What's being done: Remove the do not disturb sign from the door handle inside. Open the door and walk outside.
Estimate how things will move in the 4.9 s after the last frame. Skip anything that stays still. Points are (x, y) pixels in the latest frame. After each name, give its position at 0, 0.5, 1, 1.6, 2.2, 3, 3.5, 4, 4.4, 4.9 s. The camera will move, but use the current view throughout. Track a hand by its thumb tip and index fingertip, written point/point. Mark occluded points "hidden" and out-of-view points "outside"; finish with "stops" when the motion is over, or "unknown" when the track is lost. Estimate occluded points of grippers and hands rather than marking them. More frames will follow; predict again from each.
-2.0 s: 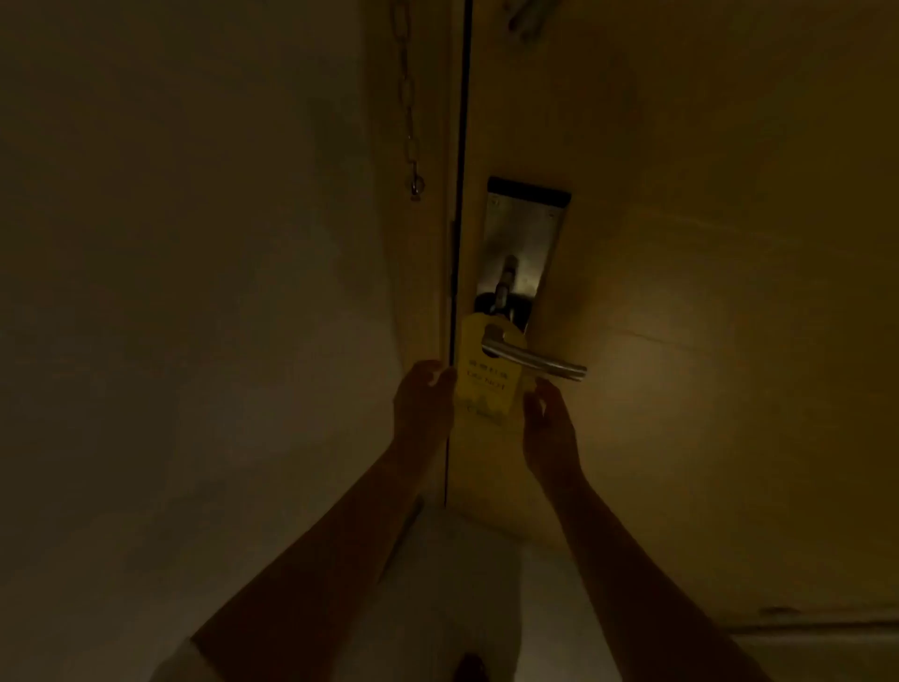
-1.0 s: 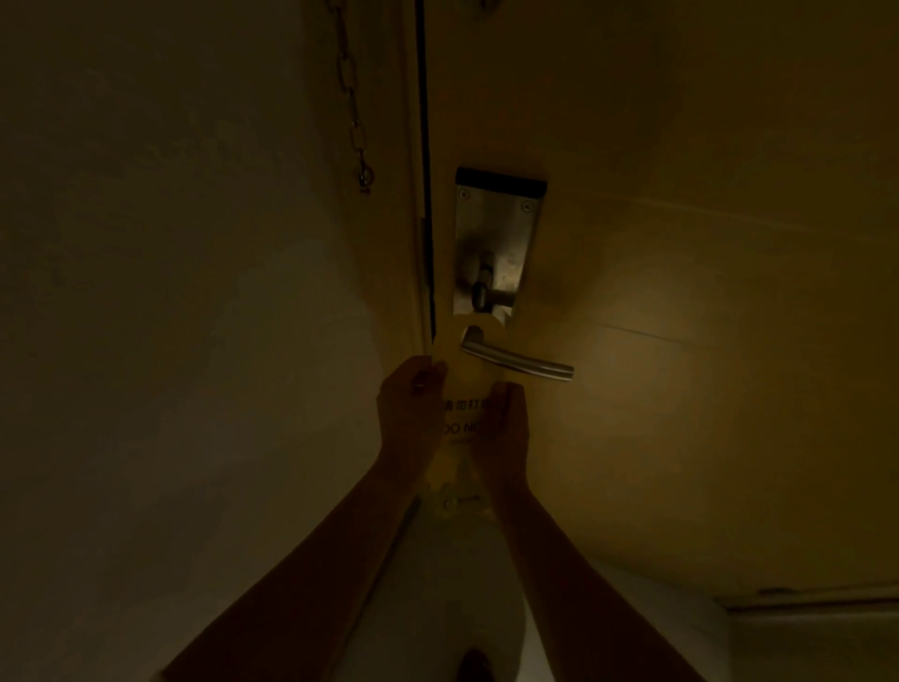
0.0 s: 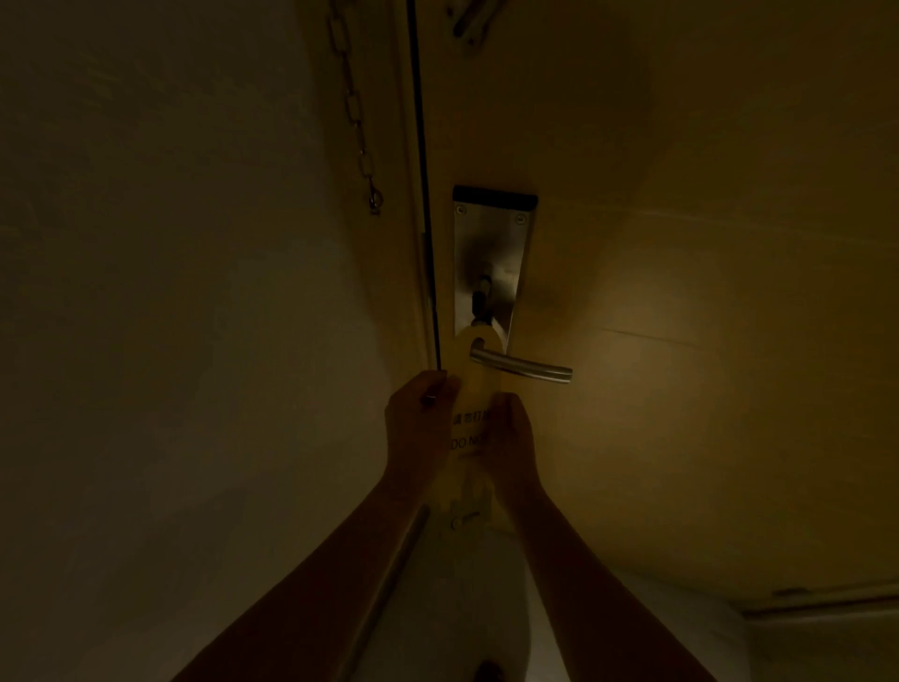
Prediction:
yellow do not disturb sign: (469, 432) (525, 454) (559, 439) (363, 400) (381, 404) (358, 476) outside outside outside hidden
wooden door with metal lever handles: (639, 274) (639, 274) (639, 274) (639, 274) (633, 245) (674, 282) (824, 593) hidden hidden hidden
left hand: (452, 377)/(462, 387) (514, 402)/(519, 399) (563, 402)/(550, 376) (338, 359)/(340, 349) (347, 369)/(360, 352) (319, 434)/(338, 417) outside outside outside unknown
right hand: (495, 402)/(481, 415) (551, 413)/(529, 424) (598, 404)/(577, 415) (486, 334)/(499, 323) (471, 357)/(488, 363) (468, 413)/(469, 420) (446, 617)/(491, 681) outside unknown

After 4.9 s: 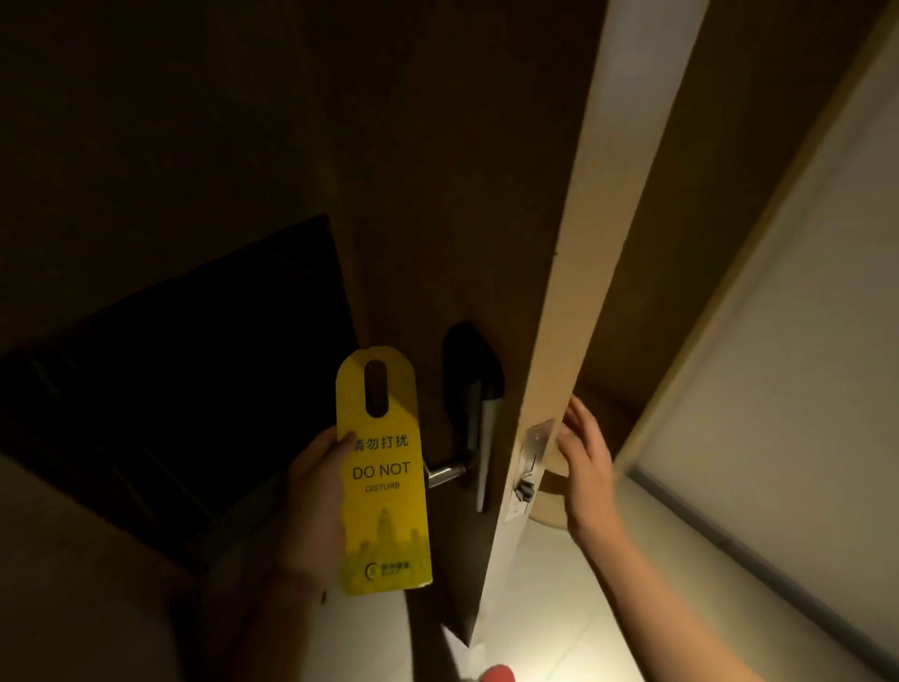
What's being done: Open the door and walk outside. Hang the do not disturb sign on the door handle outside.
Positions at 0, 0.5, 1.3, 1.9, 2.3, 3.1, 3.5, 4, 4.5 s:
yellow do not disturb sign: (382, 470) (490, 421) (549, 381) (536, 384) (528, 393) (517, 408) (547, 435) (587, 453) (607, 427)
wooden door with metal lever handles: (471, 239) (532, 208) (559, 217) (579, 228) (570, 254) stops
left hand: (355, 437)/(363, 423) (478, 380)/(485, 375) (548, 339)/(552, 337) (540, 344)/(546, 346) (525, 354)/(531, 360) (544, 367)/(555, 373) (566, 399)/(577, 386) (580, 419)/(594, 405) (577, 379)/(585, 380)
right hand: (549, 424)/(561, 391) (638, 362)/(682, 339) (707, 309)/(727, 299) (719, 314)/(720, 305) (718, 344)/(757, 357) (551, 365)/(554, 364) (581, 395)/(581, 394) (625, 419)/(621, 419) (641, 408)/(636, 411)

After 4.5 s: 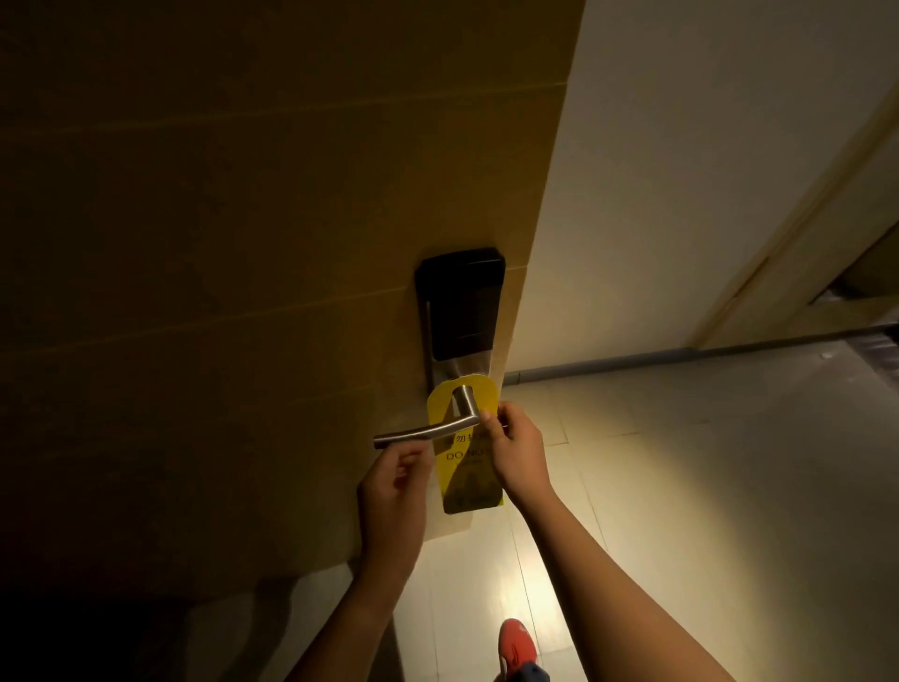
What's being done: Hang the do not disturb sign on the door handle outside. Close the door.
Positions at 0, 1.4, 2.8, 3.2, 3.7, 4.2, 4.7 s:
yellow do not disturb sign: (466, 447) (515, 511) hidden hidden hidden hidden hidden
wooden door with metal lever handles: (267, 288) (213, 345) outside hidden hidden hidden hidden
left hand: (427, 456)/(434, 450) (492, 494)/(476, 458) unknown
right hand: (483, 410)/(480, 415) (507, 425)/(504, 361) unknown

